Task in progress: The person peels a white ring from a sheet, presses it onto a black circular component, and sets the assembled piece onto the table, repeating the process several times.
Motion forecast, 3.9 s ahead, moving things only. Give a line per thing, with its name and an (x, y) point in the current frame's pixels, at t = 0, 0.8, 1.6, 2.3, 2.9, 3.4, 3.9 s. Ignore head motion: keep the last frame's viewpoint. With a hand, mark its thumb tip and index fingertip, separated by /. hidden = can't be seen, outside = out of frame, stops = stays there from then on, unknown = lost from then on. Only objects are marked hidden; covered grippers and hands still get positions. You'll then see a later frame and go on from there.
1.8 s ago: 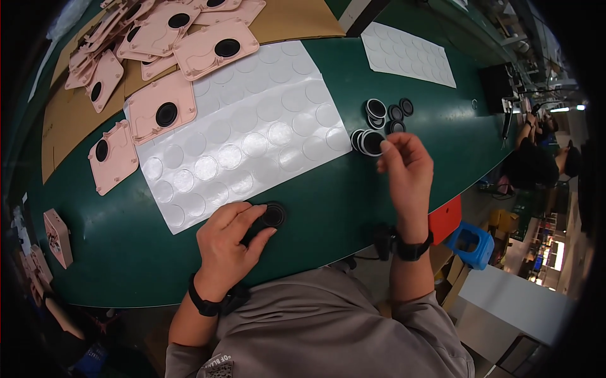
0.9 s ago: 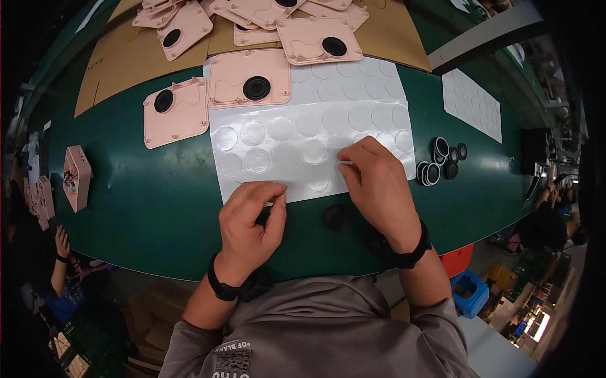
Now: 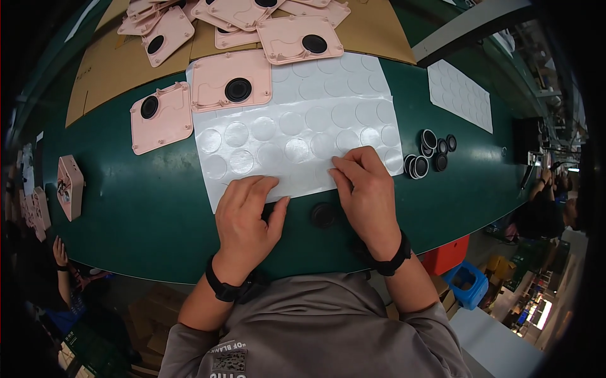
white adhesive ring: (326, 174) (327, 174) (324, 219) stops
left hand: (281, 200)/(274, 181) (289, 201)/(299, 171) (311, 231)/(308, 207) (310, 225)/(310, 204) stops
right hand: (335, 170)/(339, 163) (345, 173)/(348, 172) (338, 210)/(339, 213) (333, 208)/(338, 206) (333, 208)/(337, 205) (345, 205)/(341, 200) (339, 221)/(336, 210)

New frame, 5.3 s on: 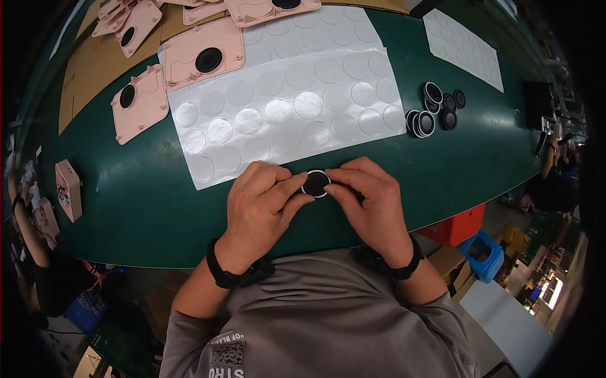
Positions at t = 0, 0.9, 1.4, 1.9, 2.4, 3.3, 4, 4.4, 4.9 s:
black circular component: (316, 183) (312, 185) (326, 185) (425, 123) stops
white adhesive ring: (316, 183) (312, 185) (327, 185) (425, 123) stops
white adhesive ring: hidden hidden hidden hidden hidden hidden (340, 148) (339, 186) (318, 187)
left hand: (303, 198)/(304, 176) (306, 196)/(303, 173) (304, 198)/(302, 177) (309, 197)/(303, 174) (315, 179)/(309, 147) (337, 178)/(316, 136) (326, 209)/(295, 139) (326, 222)/(302, 153) (305, 202)/(298, 175)
right hand: (328, 187)/(326, 169) (327, 185)/(330, 179) (334, 185)/(338, 180) (437, 121)/(440, 114) (351, 126)/(355, 115) (357, 110)/(362, 107) (359, 152)/(363, 153) (353, 178)/(353, 177) (328, 181)/(330, 182)

